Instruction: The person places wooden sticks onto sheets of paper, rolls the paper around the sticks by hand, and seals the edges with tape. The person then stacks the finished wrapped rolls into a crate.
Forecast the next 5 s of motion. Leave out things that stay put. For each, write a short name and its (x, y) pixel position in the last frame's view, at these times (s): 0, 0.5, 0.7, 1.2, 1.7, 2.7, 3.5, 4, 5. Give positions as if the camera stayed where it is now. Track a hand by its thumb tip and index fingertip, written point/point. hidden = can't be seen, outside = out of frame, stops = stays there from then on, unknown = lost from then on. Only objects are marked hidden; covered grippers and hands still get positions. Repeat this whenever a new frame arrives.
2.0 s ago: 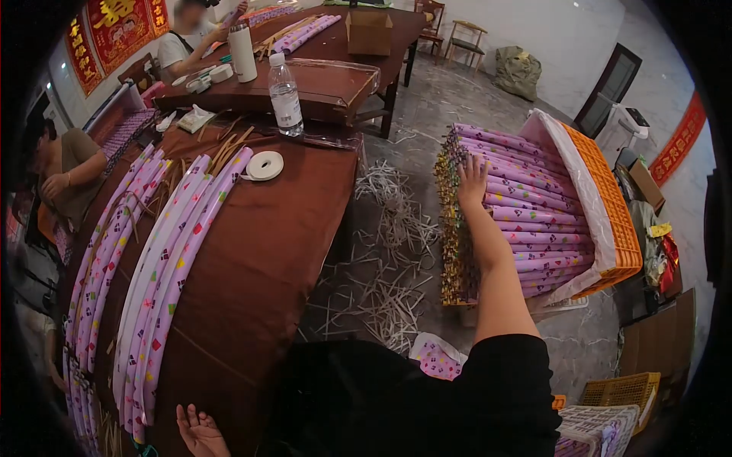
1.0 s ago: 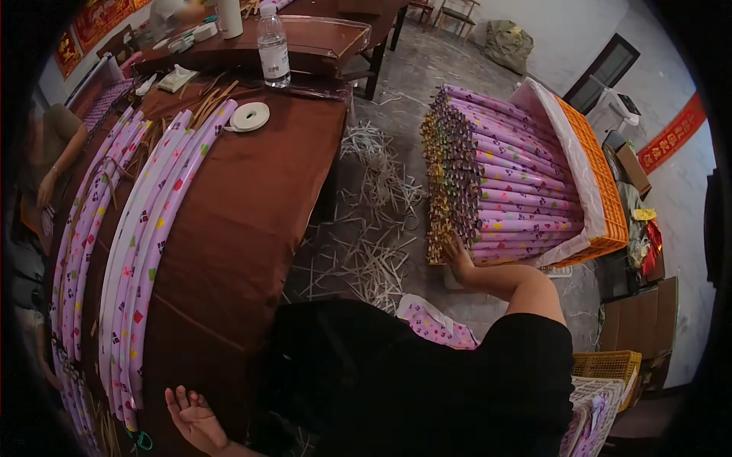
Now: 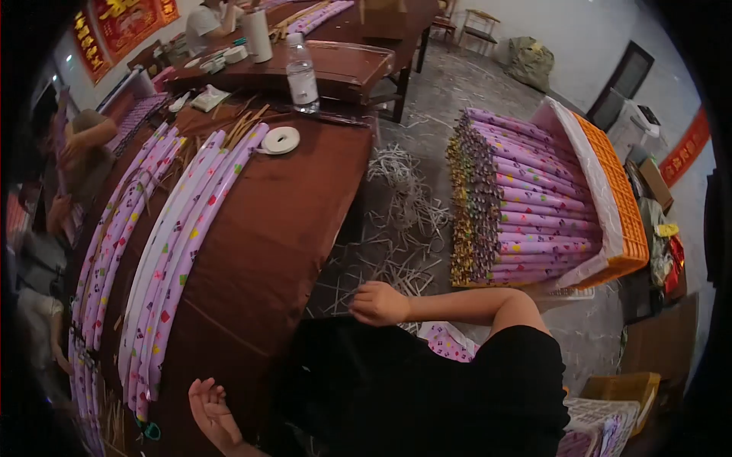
purple patterned wrapping paper roll: (184, 258) (184, 258) (184, 258) (188, 271) (221, 324) (241, 324) (253, 326) (248, 326) (248, 334)
left hand: (194, 399)/(197, 380) (200, 361)/(193, 349) (185, 346)/(172, 334) (171, 343)/(155, 332) (190, 424)/(177, 411) (206, 435)/(187, 419) (237, 401)/(216, 387) (235, 394)/(213, 381) (182, 443)/(189, 424)
right hand: (354, 315)/(355, 310) (214, 299)/(207, 294) (203, 256)/(188, 247) (203, 233)/(189, 227) (257, 291)/(252, 267) (268, 285)/(247, 277) (295, 249)/(266, 249) (284, 276)/(249, 270) (277, 272)/(254, 265)

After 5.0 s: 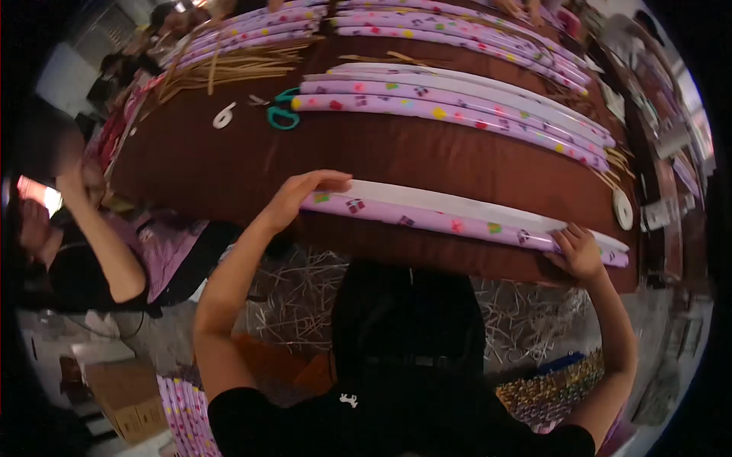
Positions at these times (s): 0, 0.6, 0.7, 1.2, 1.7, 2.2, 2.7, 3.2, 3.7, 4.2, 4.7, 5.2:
purple patterned wrapping paper roll: (460, 222) (512, 238) (512, 242) (505, 243) (503, 230) (508, 232) (502, 236) (452, 227) (426, 223) (388, 207) (391, 213) (392, 217)
white tape roll: (623, 209) (623, 209) (623, 209) (623, 209) (623, 209) (623, 209) (622, 206) (508, 181) (388, 166) (376, 168) (373, 178) (364, 184)
left hand: (320, 174)/(346, 178) (395, 235)/(409, 210) (390, 236)/(402, 215) (370, 231)/(381, 210) (384, 223)/(403, 196) (399, 231)/(414, 202) (404, 237)/(421, 207) (405, 237)/(416, 204) (408, 240)/(409, 209) (403, 237)/(408, 219) stops
right hand: (547, 254)/(553, 231) (539, 261)/(550, 243) (542, 269)/(554, 250) (578, 271)/(588, 256) (583, 262)/(592, 246) (585, 265)/(593, 247) (620, 207)/(626, 211) (527, 165)/(504, 165) (400, 125)/(362, 160) (385, 131)/(361, 156) (376, 150)/(370, 166) (363, 169)/(368, 175)

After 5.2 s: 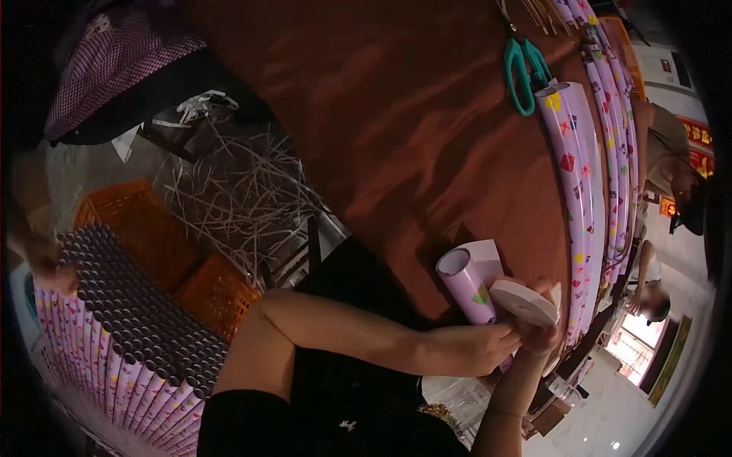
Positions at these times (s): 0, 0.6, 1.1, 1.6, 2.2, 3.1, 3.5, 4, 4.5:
purple patterned wrapping paper roll: (484, 311) (528, 372) (504, 357) (500, 355) (488, 346) (490, 348) (492, 348) (493, 350) (502, 358)
white tape roll: (524, 303) (537, 347) (541, 354) (560, 346) (563, 362) hidden hidden hidden hidden
left hand: (484, 351)/(502, 335) (484, 297)/(500, 271) (479, 272)/(479, 263) (479, 259)/(481, 249) (466, 227)/(469, 209) (474, 228)/(472, 215) (477, 232)/(473, 219) (480, 230)/(489, 222) (483, 319)/(505, 300)
right hand: (561, 335)/(527, 286) (501, 366)/(514, 328) (495, 365)/(515, 329) (525, 339)/(533, 319) (528, 353)/(534, 342) (520, 325)/(522, 325) (513, 325)/(519, 327) (513, 325)/(517, 329) (503, 326)/(515, 323)

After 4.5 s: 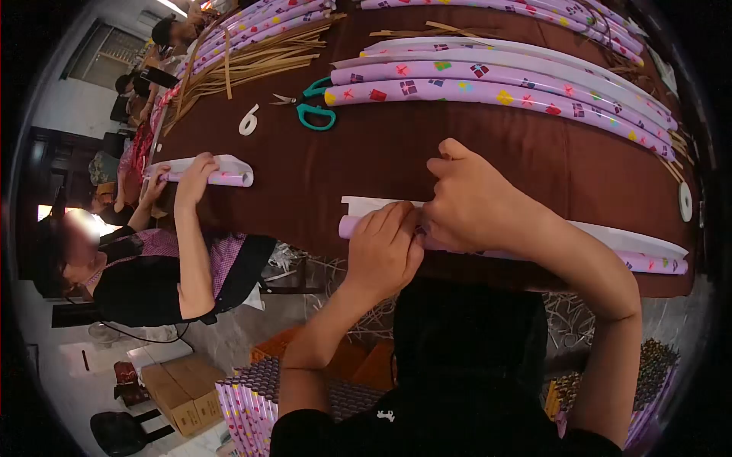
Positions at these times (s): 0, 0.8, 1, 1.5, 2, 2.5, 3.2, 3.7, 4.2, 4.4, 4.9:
purple patterned wrapping paper roll: (503, 252) (518, 244) (526, 246) (533, 248) (542, 245) (526, 244) (576, 249) (588, 250) (555, 255) (552, 255) (561, 256)
white tape roll: hidden (614, 230) (608, 232) (599, 229) (597, 230) (597, 231) hidden hidden hidden hidden hidden
left hand: (415, 238)/(414, 212) (416, 235)/(415, 209) (415, 235)/(415, 209) (414, 237)/(415, 210) (527, 249)/(517, 220) (574, 255)/(569, 236) (576, 255)/(570, 229) (576, 253)/(569, 225) (524, 254)/(519, 225) (524, 263)/(517, 235) (616, 267)/(622, 243)
right hand: (433, 229)/(454, 216) (597, 232)/(623, 209) (590, 235)/(615, 217) (581, 226)/(610, 199) (582, 225)/(609, 201) (587, 224)/(608, 206) (657, 248)/(678, 243) (652, 239)/(675, 226) (628, 237)/(654, 222) (620, 237)/(648, 221) (621, 239)/(645, 230)

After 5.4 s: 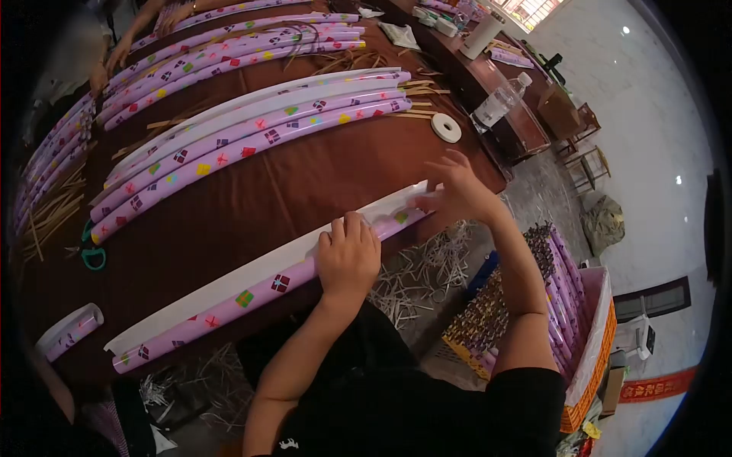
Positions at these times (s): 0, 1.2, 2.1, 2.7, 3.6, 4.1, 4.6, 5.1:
purple patterned wrapping paper roll: (286, 275) (295, 267) (291, 264) (287, 263) (288, 267) (291, 267) (209, 309) (209, 309)
white tape roll: hidden hidden (457, 176) (455, 162) (460, 163) (438, 157) (452, 161) (452, 171)
left hand: (368, 232)/(355, 220) (368, 232)/(352, 216) (432, 181)/(431, 172) (436, 178)/(431, 175) (434, 176)/(428, 175) (442, 178)/(437, 178) (447, 144)/(439, 158) (445, 152)/(438, 170)
right hand: (415, 206)/(424, 184) (439, 177)/(458, 160) (448, 178)/(459, 168) (448, 180)/(444, 173) (450, 186)/(446, 177) (433, 158)/(437, 148) (427, 142)/(428, 118) (377, 221)/(372, 190)

